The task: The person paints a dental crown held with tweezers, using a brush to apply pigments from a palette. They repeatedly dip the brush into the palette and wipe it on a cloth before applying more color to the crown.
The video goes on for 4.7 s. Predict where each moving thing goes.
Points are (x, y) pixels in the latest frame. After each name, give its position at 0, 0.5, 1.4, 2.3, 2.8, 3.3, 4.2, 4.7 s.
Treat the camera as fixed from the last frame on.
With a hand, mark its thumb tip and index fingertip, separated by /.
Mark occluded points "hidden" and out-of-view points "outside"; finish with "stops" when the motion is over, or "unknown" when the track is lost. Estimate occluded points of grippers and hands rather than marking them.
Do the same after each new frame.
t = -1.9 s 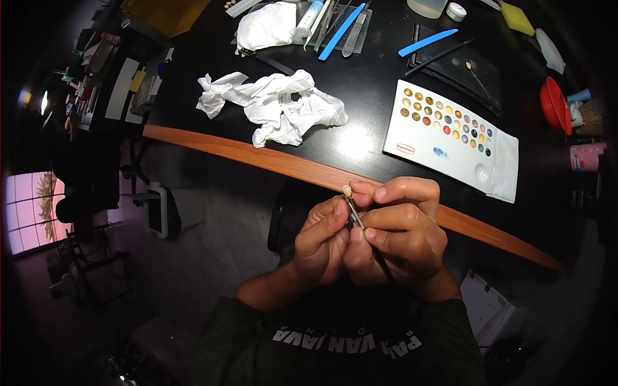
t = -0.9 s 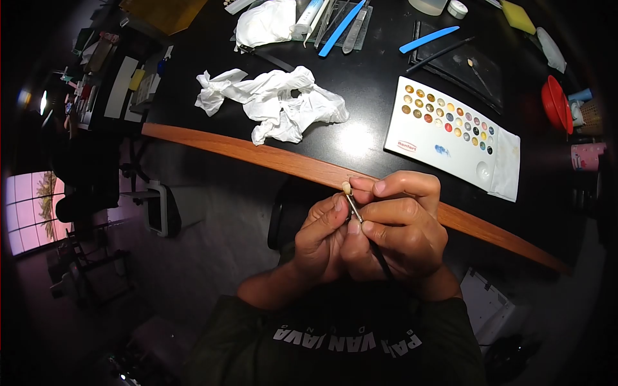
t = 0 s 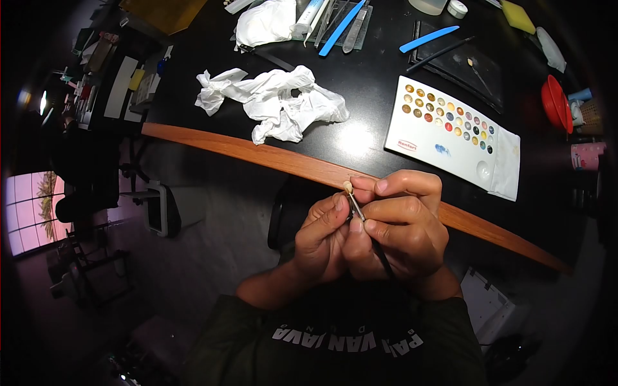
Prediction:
thin black paintbrush: (378, 247) (378, 248) (379, 249) (381, 247) (376, 243) (381, 251) (410, 261) (463, 241)
ivory dental crown: (348, 186) (347, 187) (350, 188) (348, 188) (344, 184) (348, 189) (360, 185) (395, 119)
metal locking tweezers: (350, 212) (350, 213) (352, 213) (352, 212) (348, 209) (352, 214) (361, 217) (396, 167)
left hand: (328, 201)/(364, 195) (332, 201)/(366, 196) (333, 202)/(366, 197) (330, 201)/(365, 197) (330, 197)/(363, 194) (331, 202)/(364, 196) (347, 204)/(375, 192) (378, 146)/(413, 142)
right hand: (356, 214)/(370, 225) (355, 214)/(371, 228) (357, 216)/(371, 228) (360, 212)/(376, 226) (355, 210)/(372, 221) (359, 218)/(376, 230) (375, 220)/(400, 224) (426, 170)/(459, 181)

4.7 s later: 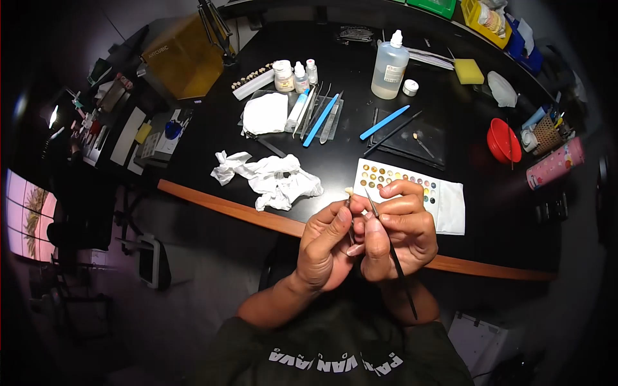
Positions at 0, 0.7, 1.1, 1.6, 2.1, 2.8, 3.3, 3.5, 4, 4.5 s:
thin black paintbrush: (394, 256) (375, 250) (371, 251) stops
right hand: (365, 218)/(383, 220) (357, 220)/(366, 223) (350, 223)/(362, 225) stops

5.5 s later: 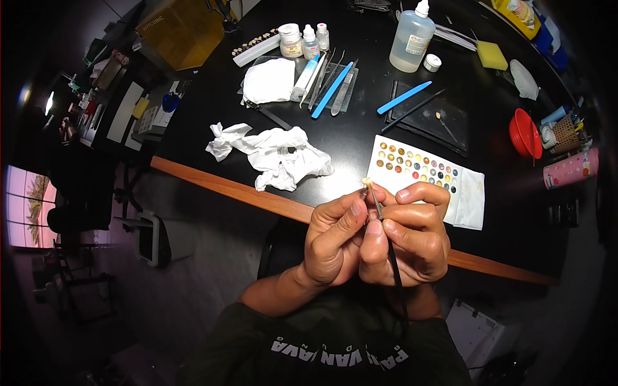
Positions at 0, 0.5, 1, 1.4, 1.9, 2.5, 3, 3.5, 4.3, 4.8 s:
thin black paintbrush: (392, 256) (391, 256) (390, 257) (390, 259) (390, 257) (390, 257) (393, 281) (398, 254) stops
right hand: (364, 219)/(384, 222) (363, 221)/(383, 224) (365, 221)/(382, 224) (367, 222)/(384, 226) (364, 221)/(381, 224) (364, 221)/(381, 224) (364, 247)/(379, 257) (371, 219)/(389, 222) (364, 217)/(383, 219) (367, 214)/(384, 218)

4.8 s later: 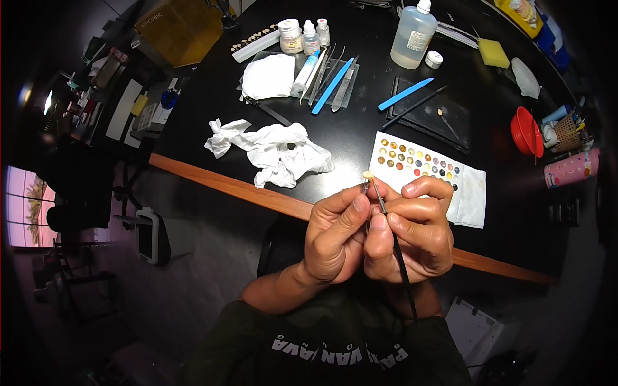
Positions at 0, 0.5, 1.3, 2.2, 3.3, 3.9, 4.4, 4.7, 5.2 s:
thin black paintbrush: (397, 249) (397, 249) (396, 251) (395, 250) (392, 249) (397, 263) (397, 269) (397, 257) (391, 246)
ivory dental crown: (368, 175) (368, 175) (367, 175) (367, 176) (363, 176) (360, 165) (359, 165) (359, 167) (361, 171)
left hand: (352, 200)/(381, 187) (347, 202)/(378, 192) (352, 200)/(380, 190) (350, 197)/(382, 185) (344, 193)/(380, 189) (348, 186)/(374, 187) (349, 190)/(371, 188) (347, 187)/(372, 190) (340, 191)/(377, 184)
right hand: (369, 212)/(386, 217) (369, 213)/(386, 218) (368, 216)/(387, 219) (367, 215)/(384, 218) (365, 215)/(381, 218) (371, 227)/(385, 231) (369, 238)/(383, 240) (375, 220)/(384, 225) (364, 212)/(378, 214)

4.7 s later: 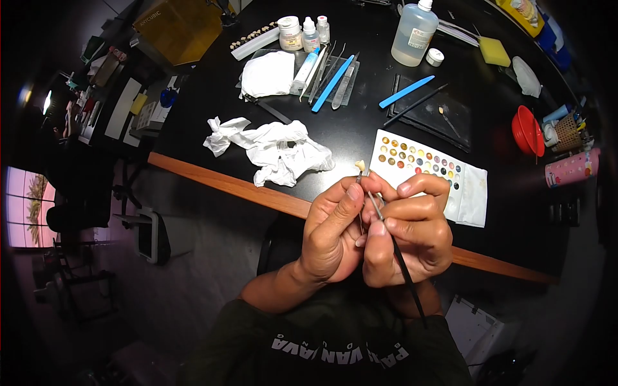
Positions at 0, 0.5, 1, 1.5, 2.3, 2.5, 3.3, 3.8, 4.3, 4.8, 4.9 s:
thin black paintbrush: (399, 257) (393, 245) (392, 245) (392, 244) (391, 243) (393, 248) (391, 244) (394, 246) (469, 259) (500, 210) (480, 204)
ivory dental crown: (360, 165) (362, 169) (363, 169) (363, 169) (363, 168) (362, 169) (357, 172) (361, 172) (396, 190) (435, 141) (433, 140)
metal locking tweezers: (362, 198) (364, 200) (364, 200) (364, 200) (364, 200) (364, 201) (360, 203) (363, 204) (375, 198) (419, 136) (416, 135)
left hand: (348, 186)/(373, 189) (341, 190)/(378, 183) (341, 189)/(380, 181) (343, 191)/(380, 184) (340, 189)/(376, 182) (344, 184)/(381, 177) (338, 188)/(380, 182) (341, 184)/(381, 177) (379, 202)/(392, 203) (412, 136)/(407, 130) (407, 135)/(404, 132)
right hand: (376, 219)/(386, 224) (365, 211)/(380, 213) (364, 209)/(379, 213) (364, 208)/(378, 210) (361, 208)/(378, 210) (363, 211)/(381, 214) (364, 209)/(381, 212) (366, 211)/(384, 213) (451, 225)/(472, 229) (474, 178)/(483, 176) (454, 183)/(461, 176)

